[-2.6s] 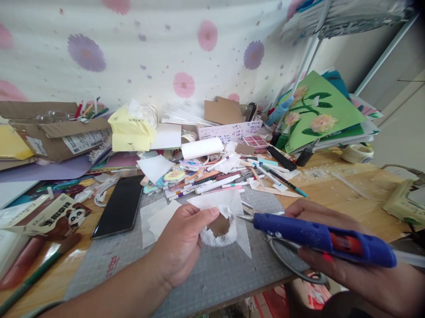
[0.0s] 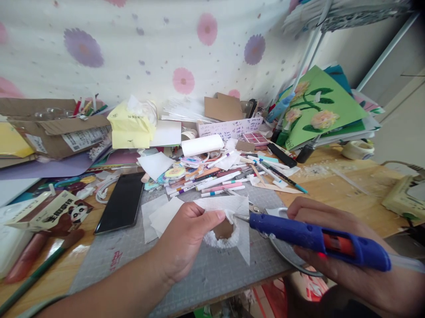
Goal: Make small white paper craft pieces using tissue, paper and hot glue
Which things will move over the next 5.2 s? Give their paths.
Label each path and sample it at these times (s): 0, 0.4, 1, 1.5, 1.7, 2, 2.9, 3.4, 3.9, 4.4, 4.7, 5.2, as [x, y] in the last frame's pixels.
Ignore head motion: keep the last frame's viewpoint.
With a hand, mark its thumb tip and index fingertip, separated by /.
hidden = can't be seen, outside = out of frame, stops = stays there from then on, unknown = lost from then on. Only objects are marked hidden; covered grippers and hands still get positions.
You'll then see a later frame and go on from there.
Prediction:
blue hot glue gun: [315, 238] [318, 242] [316, 248] [313, 245] [311, 242] [310, 240] [321, 243] [367, 174] [360, 177] [348, 182] stops
white tissue craft piece with cardboard center: [223, 228] [218, 219] [219, 220] [220, 223] [220, 224] [222, 227] [219, 221] [218, 218] [218, 219] [220, 223] [223, 227] [224, 228]
left hand: [228, 211]/[234, 222] [220, 202]/[227, 210] [222, 203]/[228, 202] [223, 206]/[227, 214] [224, 206]/[227, 220] [226, 209]/[231, 223] [224, 206]/[231, 209] [222, 200]/[228, 209] [221, 201]/[226, 208] [223, 205]/[228, 215] [227, 211]/[237, 203] [228, 209]/[236, 203]
right hand: [297, 255]/[297, 251] [302, 260]/[315, 263] [302, 262]/[313, 265] [300, 258]/[301, 255] [299, 252]/[293, 247] [297, 248]/[291, 245] [308, 261]/[294, 240] [358, 181]/[351, 181] unknown

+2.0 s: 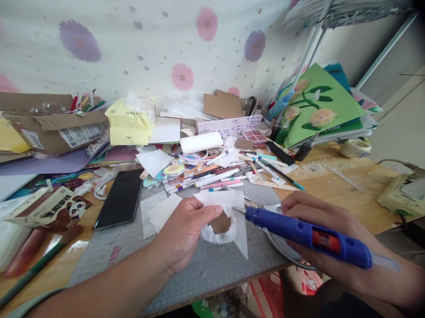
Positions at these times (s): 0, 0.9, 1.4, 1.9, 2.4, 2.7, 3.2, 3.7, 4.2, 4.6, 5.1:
blue hot glue gun: [305, 233] [316, 237] [362, 172] [355, 174] [345, 178] stops
white tissue craft piece with cardboard center: [220, 223] [217, 217] [216, 214] [217, 214] [218, 218] [221, 223] [222, 223] [220, 222] [224, 227] [224, 225] [229, 229]
left hand: [224, 205]/[228, 219] [223, 202]/[229, 205] [220, 196]/[226, 205] [219, 197]/[224, 203] [222, 201]/[226, 210] [225, 207]/[235, 199] [226, 204]/[235, 199] [224, 204]/[233, 200] [229, 209]/[236, 226] [230, 209]/[235, 226] [235, 213]/[239, 231]
right hand: [293, 242]/[288, 240] [303, 255]/[290, 234] [354, 178]/[347, 179] unknown

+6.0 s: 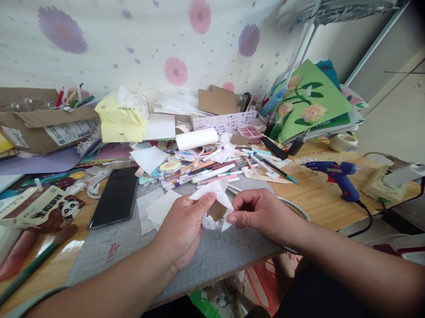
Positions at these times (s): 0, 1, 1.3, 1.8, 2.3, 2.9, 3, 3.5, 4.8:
white tissue craft piece with cardboard center: [216, 210] [208, 199] [213, 204] [213, 206] [215, 209] [213, 205] [214, 205] [219, 208] [231, 230]
left hand: [219, 192]/[226, 190] [205, 183]/[214, 187] [210, 186]/[219, 185] [213, 188]/[221, 194] [216, 192]/[222, 200] [213, 189]/[219, 193] [212, 188]/[217, 190] [214, 191]/[220, 186] [228, 216]/[225, 219]
right hand: [224, 221]/[235, 219] [220, 207]/[226, 207] [224, 198]/[231, 205] [223, 200]/[231, 208] [222, 199]/[232, 210] [218, 210]/[230, 205] [221, 206]/[230, 204] [231, 209]/[237, 195] [239, 218]/[235, 205]

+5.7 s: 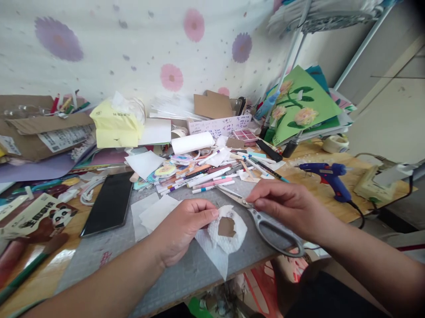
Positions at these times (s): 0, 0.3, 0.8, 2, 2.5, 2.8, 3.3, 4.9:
blue hot glue gun: [325, 170] [325, 170] [327, 163] [295, 217] [297, 208] [287, 214] [292, 221] [323, 173]
white tissue craft piece with cardboard center: [226, 228] [219, 208] [222, 215] [223, 233] [224, 246] [223, 250] [222, 245] [218, 200]
left hand: [222, 212]/[218, 222] [211, 196]/[213, 204] [214, 199]/[213, 210] [221, 213]/[218, 220] [222, 223]/[221, 226] [222, 226]/[221, 229] [223, 224]/[221, 227] [211, 200]/[205, 201]
right hand: [255, 202]/[249, 205] [320, 190]/[331, 196] [316, 175]/[316, 178] [280, 229]/[294, 236] [285, 235]/[277, 222] [281, 243]/[271, 229] [284, 239]/[293, 245] [318, 179]/[319, 184]

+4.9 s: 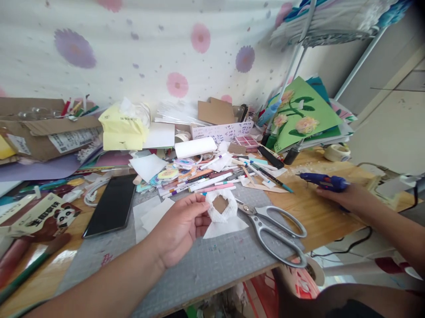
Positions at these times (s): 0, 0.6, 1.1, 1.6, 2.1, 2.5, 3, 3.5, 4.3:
blue hot glue gun: [325, 181] [312, 204] stops
white tissue craft piece with cardboard center: [220, 204] [219, 203] [224, 209] [218, 201] [218, 198] [214, 202] [216, 199] [221, 194] [223, 198]
left hand: [213, 204]/[208, 205] [214, 204]/[206, 206] [218, 208]/[210, 212] [212, 204]/[205, 210] [218, 208]/[217, 196] [219, 211]/[218, 199] [216, 208]/[214, 196] [218, 221]/[215, 214] [215, 214]/[208, 220]
right hand: [320, 187]/[322, 192] [311, 203]/[306, 189] [239, 224]/[237, 226] [232, 216]/[238, 210] [234, 214]/[238, 218] [230, 225]/[223, 216] [228, 216]/[221, 218] [226, 211]/[228, 210] [232, 209]/[240, 210]

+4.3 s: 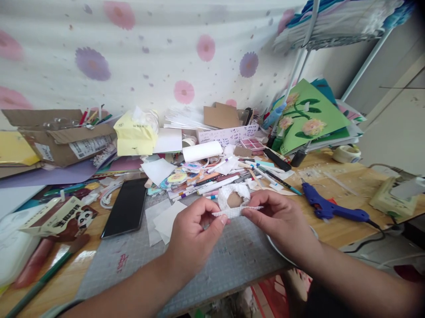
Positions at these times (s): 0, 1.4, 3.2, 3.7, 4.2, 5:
blue hot glue gun: [325, 207] [325, 207] [304, 234] [307, 234] [305, 238] [308, 231]
white tissue craft piece with cardboard center: [234, 201] [222, 188] [223, 195] stops
left hand: [226, 216]/[221, 222] [219, 199]/[219, 202] [224, 208]/[222, 199] [224, 206]/[223, 201] stops
right hand: [243, 211]/[251, 212] [304, 193]/[293, 187] [287, 237]/[291, 238] [288, 239]/[290, 240] [289, 245]/[291, 242] [290, 238]/[292, 238]

